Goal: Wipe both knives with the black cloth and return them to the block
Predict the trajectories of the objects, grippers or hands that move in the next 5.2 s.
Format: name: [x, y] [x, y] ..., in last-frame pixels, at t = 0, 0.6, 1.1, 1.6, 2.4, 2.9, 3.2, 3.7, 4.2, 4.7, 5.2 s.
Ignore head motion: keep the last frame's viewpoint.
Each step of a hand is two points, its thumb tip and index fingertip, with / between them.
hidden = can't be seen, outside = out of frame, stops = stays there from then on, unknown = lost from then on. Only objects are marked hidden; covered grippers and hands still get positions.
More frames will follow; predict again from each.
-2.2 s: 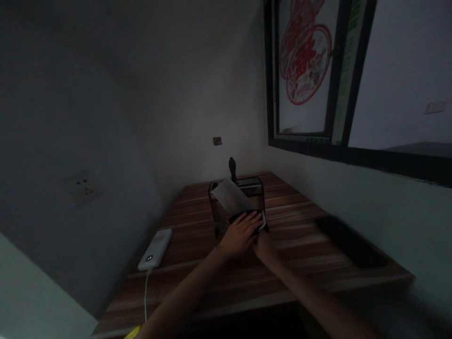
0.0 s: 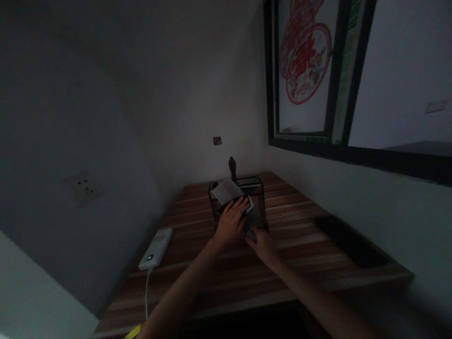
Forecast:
steel cleaver with silver handle: [232, 194] [242, 209] [238, 207] [268, 188] [257, 138] [249, 146] [249, 150] [250, 148] [247, 162] [248, 194] [247, 195]
black cloth with white edge: [237, 205] [220, 187] [207, 188] [239, 244] [244, 249] stops
left hand: [245, 218]/[251, 206] [229, 193]/[230, 179] [203, 193]/[205, 187] [236, 247]/[245, 239] [247, 261]/[257, 251] [249, 260]/[257, 252] [250, 261]/[258, 254] [249, 262]/[258, 253] [249, 262]/[258, 255] [249, 262]/[258, 255] [251, 263]/[262, 256]
right hand: [246, 237]/[247, 228] [245, 235]/[247, 232] [246, 237]/[247, 229] [262, 218]/[265, 216] [284, 117]/[284, 118] [260, 118]/[262, 122] [258, 122]/[261, 125] [259, 122]/[263, 126] [252, 137]/[255, 141] [251, 167]/[253, 169] [250, 172]/[252, 174]

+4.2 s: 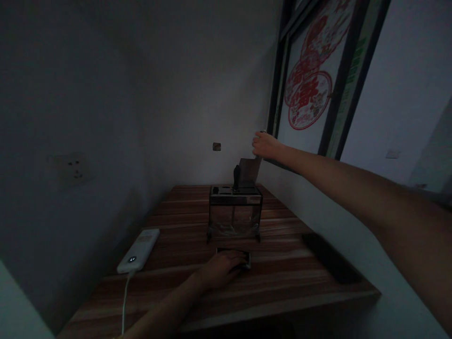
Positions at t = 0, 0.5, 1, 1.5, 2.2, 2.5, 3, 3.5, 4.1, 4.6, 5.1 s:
steel cleaver with silver handle: [249, 172] [244, 203] [244, 205] [246, 203] [246, 203] [247, 204] [251, 201] [276, 196] [283, 201] stops
black and steel knife block: [234, 213] [234, 213] [234, 213] [234, 213] [234, 213] [236, 212] [239, 211] [266, 205] [273, 209] stops
left hand: [242, 272]/[250, 266] [242, 272]/[250, 265] [243, 273]/[254, 266] [244, 274]/[253, 258] [216, 213]/[210, 197] [216, 210]/[216, 196] [219, 210]/[219, 195] [248, 203]/[243, 189] [257, 207]/[251, 192] [237, 207]/[234, 201] [225, 252]/[223, 252]
right hand: [258, 151]/[259, 154] [251, 177]/[253, 180] [250, 182]/[250, 184] [256, 182]/[247, 181] [265, 211]/[263, 200] [258, 207]/[254, 192] [261, 204]/[256, 189] [287, 196]/[282, 189] [294, 201]/[290, 195] [312, 197]/[308, 195] [243, 253]/[243, 250]

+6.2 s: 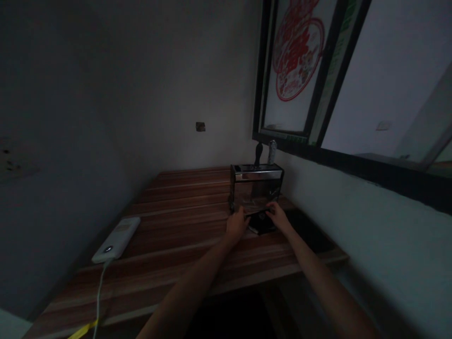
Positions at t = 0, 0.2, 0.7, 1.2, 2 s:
left hand: [249, 218]/[246, 212] [250, 219]/[247, 214] [205, 211]/[209, 215] [205, 214]/[210, 217] [209, 216]/[210, 224]
right hand: [267, 213]/[267, 207] [268, 213]/[266, 207] [208, 215]/[208, 223] [207, 215]/[203, 221] [229, 233]/[230, 245]

